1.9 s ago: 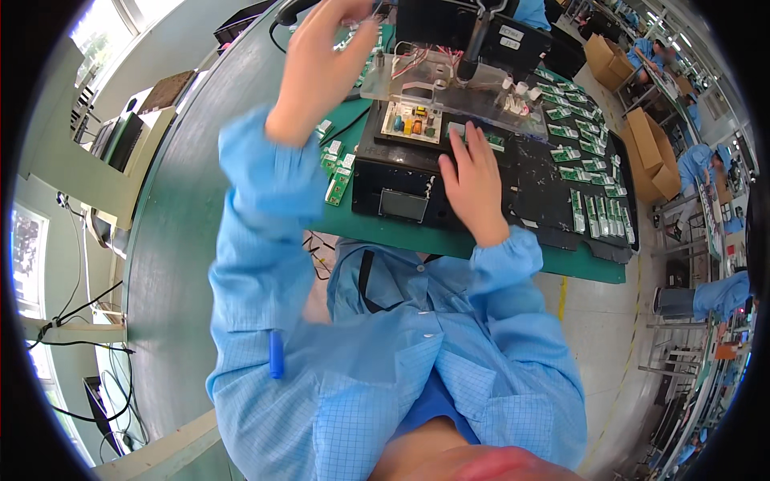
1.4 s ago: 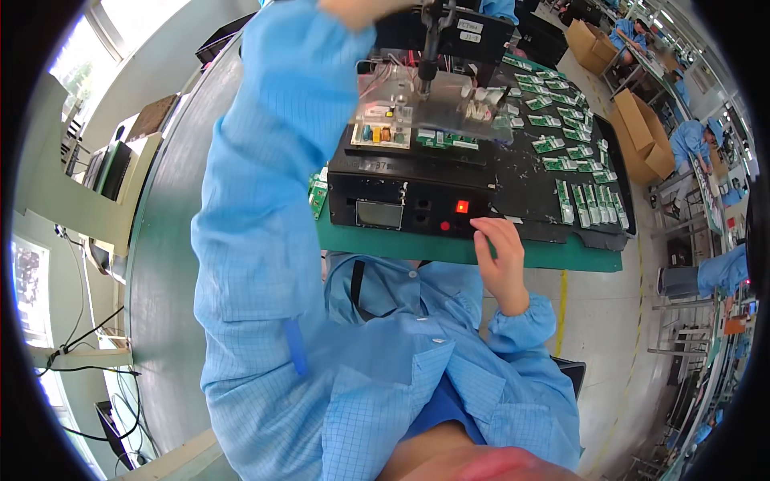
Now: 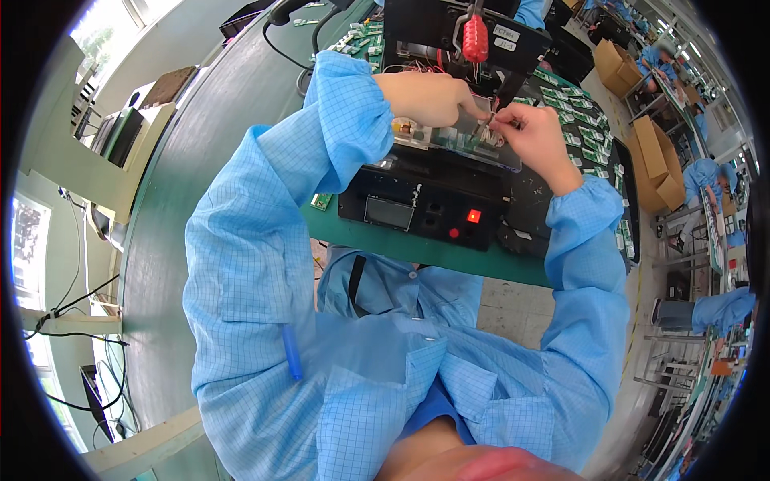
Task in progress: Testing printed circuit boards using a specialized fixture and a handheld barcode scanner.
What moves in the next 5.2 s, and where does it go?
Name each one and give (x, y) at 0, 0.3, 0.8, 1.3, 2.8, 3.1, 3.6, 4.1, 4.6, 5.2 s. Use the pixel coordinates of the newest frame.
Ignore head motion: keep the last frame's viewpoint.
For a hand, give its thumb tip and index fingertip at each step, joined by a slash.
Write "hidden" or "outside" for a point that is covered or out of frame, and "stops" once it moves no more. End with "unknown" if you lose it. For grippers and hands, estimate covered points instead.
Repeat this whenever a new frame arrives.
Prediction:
left hand: (435, 109)/(475, 120) (439, 108)/(481, 117) (442, 109)/(484, 115) (447, 110)/(482, 117) (461, 101)/(489, 104) (460, 107)/(485, 112) (457, 107)/(485, 111) (456, 113)/(480, 114) (475, 114)/(476, 116) (464, 117)/(469, 119)
right hand: (497, 124)/(497, 122) (500, 125)/(499, 123) (500, 124)/(502, 121) (499, 127)/(501, 124) (506, 126)/(512, 123) (508, 128)/(512, 124) (508, 124)/(512, 114) (496, 125)/(502, 122) stops

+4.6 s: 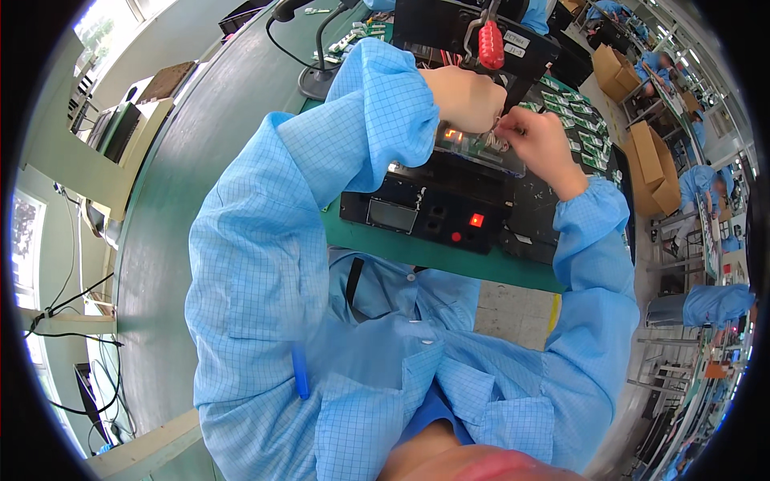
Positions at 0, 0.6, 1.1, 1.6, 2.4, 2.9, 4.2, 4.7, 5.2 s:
left hand: (481, 119)/(481, 120) (470, 121)/(475, 123) (477, 137)/(485, 125) (505, 183)/(518, 143) (498, 182)/(530, 154) (497, 184)/(529, 155) (485, 225)/(497, 194) (267, 195)/(245, 178) (252, 187)/(243, 176)
right hand: (500, 131)/(506, 127) (500, 130)/(507, 126) (510, 114)/(511, 110) (491, 123)/(492, 113) (489, 129)/(490, 123) (489, 131)/(488, 124) (498, 113)/(501, 104) (515, 48)/(505, 22) (488, 68)/(485, 30)

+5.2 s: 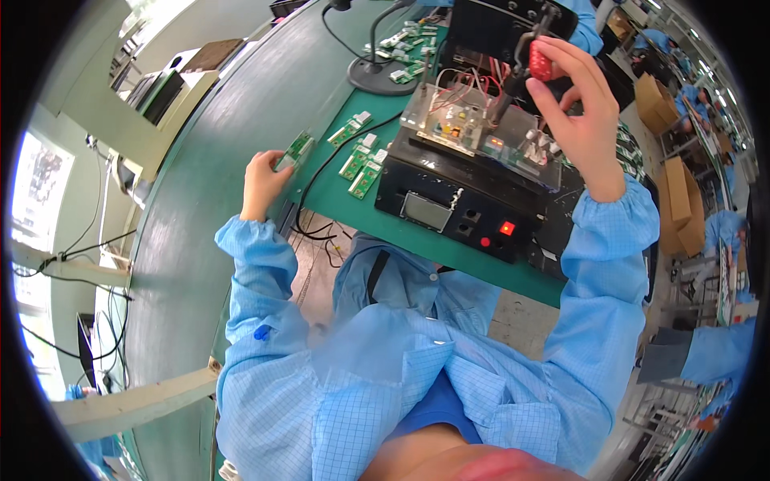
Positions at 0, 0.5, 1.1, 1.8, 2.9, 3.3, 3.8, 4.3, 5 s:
green circuit board with display: (513, 154) (513, 154) (513, 154) (513, 154) (515, 160) (520, 160) (507, 206) (470, 230) (400, 21)
green circuit board with display: (295, 153) (283, 116) (292, 92) (258, 102) (266, 86) stops
red-handled fixture clamp lever: (540, 61) (546, 62) (551, 66) (543, 63) (554, 2) outside stops
left hand: (290, 166)/(282, 154) (270, 123)/(270, 112) (281, 98)/(282, 86) (242, 108)/(239, 103) (500, 169)/(500, 146) (501, 157)/(505, 140) (481, 212)/(478, 187) (462, 246)/(463, 237) (404, 14)/(412, 16)
right hand: (536, 81)/(536, 44) (534, 74)/(541, 43) (535, 74)/(545, 50) (531, 76)/(542, 49) outside (639, 146)/(619, 147) (549, 218)/(539, 199) (501, 211)/(492, 204) (515, 245)/(499, 250)

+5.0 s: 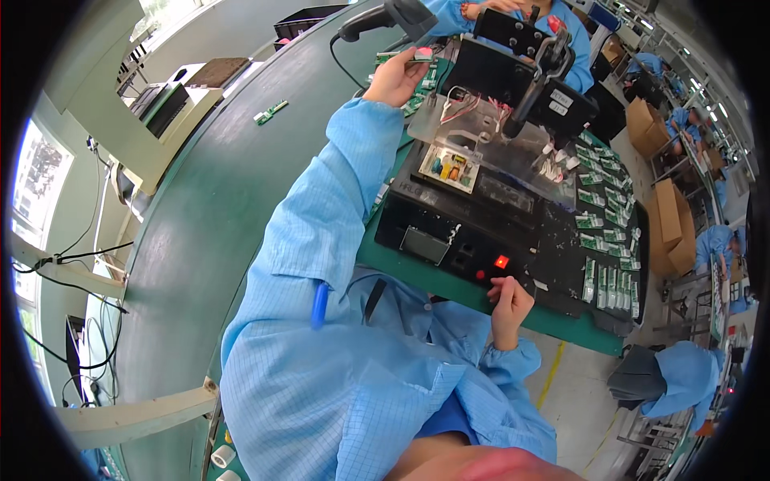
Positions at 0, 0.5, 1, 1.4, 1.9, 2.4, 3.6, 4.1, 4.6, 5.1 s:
green circuit board with display: (407, 57) (403, 59) (403, 56) (403, 53) (353, 100) (277, 140) stops
green circuit board with display: (590, 279) (590, 279) (590, 279) (590, 279) (590, 279) (590, 279) (590, 279) (578, 271) (522, 239) (495, 186)
left hand: (409, 48)/(417, 50) (411, 53)/(419, 55) (424, 46)/(434, 47) (415, 46)/(425, 46) (356, 105)/(361, 104) (266, 129)/(261, 124) (312, 131)/(316, 127) (393, 189)/(397, 180) (401, 194)/(402, 185) (402, 199)/(403, 193)
right hand: (508, 276)/(492, 281) (512, 275)/(496, 282) (511, 274)/(498, 280) (509, 274)/(496, 279) (509, 275)/(496, 280) (512, 275)/(498, 280) (583, 292)/(583, 276) (574, 289)/(570, 275) (527, 247)/(532, 234) (491, 185)/(493, 175)

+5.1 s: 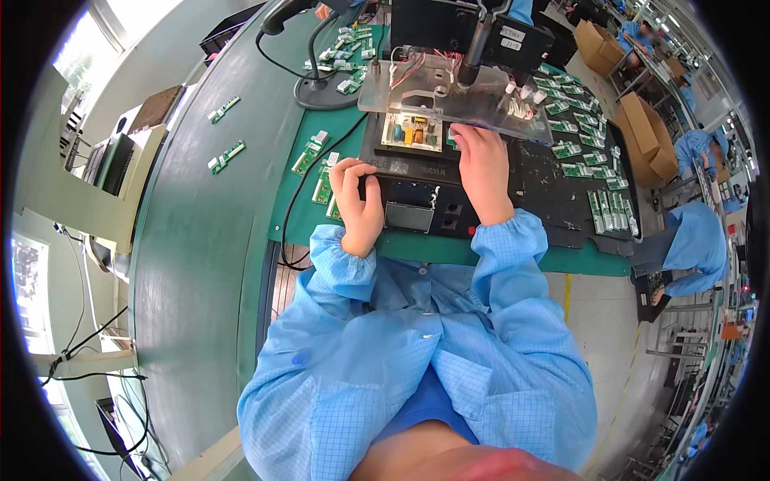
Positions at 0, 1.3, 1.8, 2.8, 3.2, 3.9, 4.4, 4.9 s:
green circuit board with display: (463, 138) (479, 139) stops
left hand: (371, 177)/(371, 170) (491, 47)/(512, 31) (458, 120)/(483, 105) (440, 126)/(492, 115) (428, 128)/(487, 115) (430, 123)/(494, 112) stops
right hand: (459, 138)/(458, 127) (525, 229)/(526, 221) (527, 217)/(529, 207) (497, 120)/(505, 116) stops

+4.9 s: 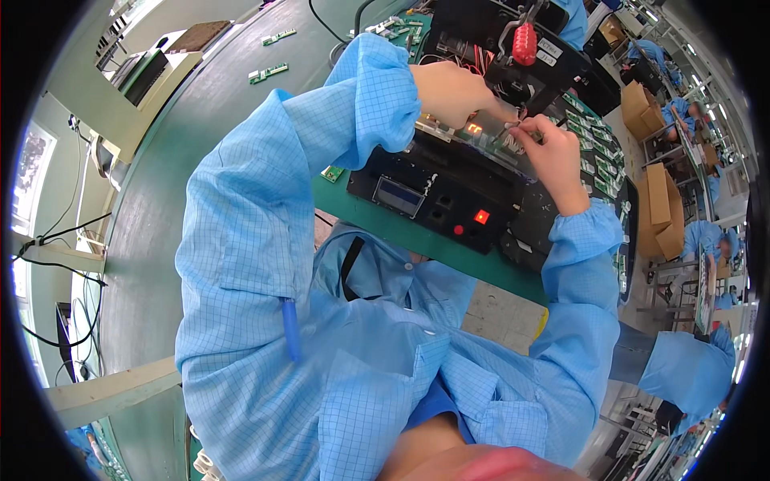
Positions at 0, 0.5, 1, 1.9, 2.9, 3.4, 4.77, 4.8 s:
green circuit board with display: hidden hidden (342, 158) (342, 158) (342, 158) (339, 152) (316, 113) (314, 112)
left hand: (450, 111)/(515, 121) (463, 118)/(501, 112) (311, 147)/(304, 137) (327, 153)/(320, 149) (337, 178)/(325, 168) (331, 171)/(329, 160) (318, 148)/(315, 132) (316, 147)/(314, 132)
right hand: (515, 129)/(523, 128) (535, 137)/(540, 130) (537, 137)/(539, 130) (426, 307)/(421, 303) (436, 314)/(415, 307) stops

